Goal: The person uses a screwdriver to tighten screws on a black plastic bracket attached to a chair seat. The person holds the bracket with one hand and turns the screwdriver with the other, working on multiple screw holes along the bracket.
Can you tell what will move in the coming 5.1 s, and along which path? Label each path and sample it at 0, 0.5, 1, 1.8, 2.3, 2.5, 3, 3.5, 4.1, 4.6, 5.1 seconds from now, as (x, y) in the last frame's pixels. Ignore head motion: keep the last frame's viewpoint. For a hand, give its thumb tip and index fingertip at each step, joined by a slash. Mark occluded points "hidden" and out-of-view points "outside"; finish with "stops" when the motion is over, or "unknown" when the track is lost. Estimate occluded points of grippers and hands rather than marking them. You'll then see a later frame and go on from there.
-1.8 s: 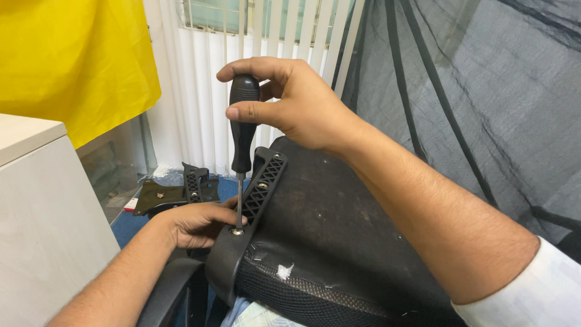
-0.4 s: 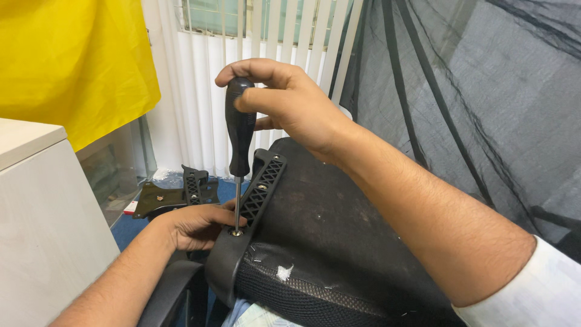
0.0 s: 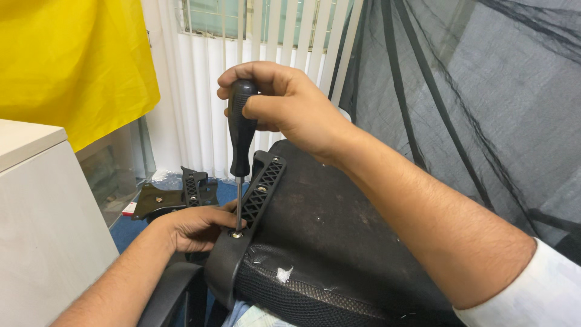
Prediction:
black-handled screwdriver: (241, 150) (245, 150) (248, 150) (250, 150) (243, 149) (241, 149) (237, 149) (241, 149) (281, 164) (303, 184) (294, 181)
left hand: (243, 222)/(257, 207) (241, 222)/(255, 206) (234, 215)/(242, 193) (245, 180)/(246, 163) (247, 195)/(250, 187) (238, 190)/(249, 188) (239, 197)/(243, 189) (240, 215)/(247, 205) (238, 233)/(238, 201) (233, 233)/(235, 233) (231, 234)/(234, 235)
right hand: (237, 110)/(221, 80) (247, 113)/(225, 82) (245, 112)/(231, 71) (243, 104)/(239, 81) (236, 109)/(236, 86) (234, 98)/(230, 60) (224, 95)/(217, 69) (231, 99)/(220, 69) (287, 138)/(294, 106) (311, 159)/(325, 143) (288, 151)/(310, 139)

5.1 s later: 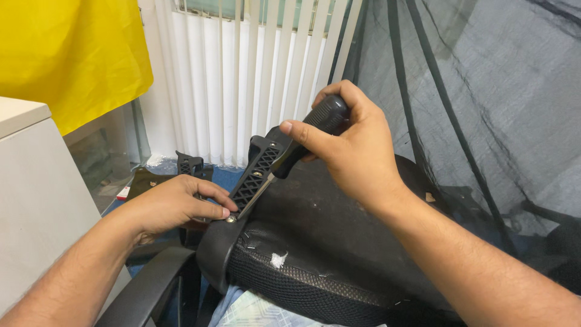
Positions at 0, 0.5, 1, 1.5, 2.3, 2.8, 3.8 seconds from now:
black-handled screwdriver: (292, 156) (318, 212) (321, 232) (317, 235) (309, 177) (318, 236) (240, 178)
silver screw with washer: (231, 219) (229, 214) (235, 218) (233, 217) (230, 216) (235, 215) (219, 186)
left hand: (229, 212)/(232, 214) (227, 208)/(231, 209) (231, 216)/(236, 212) (231, 220)/(229, 208) (220, 215)/(227, 211) (233, 216)/(228, 212) (215, 193)/(226, 193)
right hand: (287, 125)/(309, 114) (343, 205)/(364, 193) (350, 234)/(360, 224) (343, 249)/(348, 240) (332, 158)/(337, 162) (343, 247)/(353, 243) (228, 198)/(231, 186)

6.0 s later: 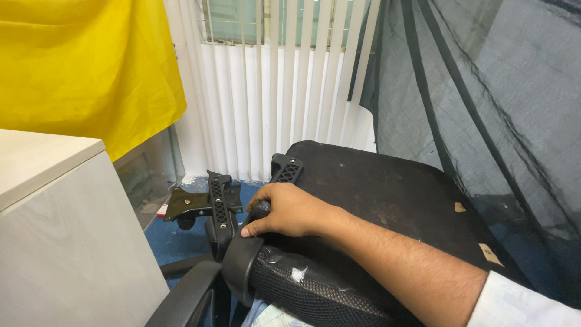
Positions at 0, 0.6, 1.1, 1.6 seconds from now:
black-handled screwdriver: (260, 210) (247, 218) (246, 235) (274, 240)
left hand: (39, 152)/(36, 147) (17, 161)/(14, 157) (117, 147)/(110, 144) (231, 285)/(187, 259)
right hand: (245, 237)/(252, 210) (231, 248)/(238, 225) (228, 262)/(234, 236) (258, 265)/(266, 242)

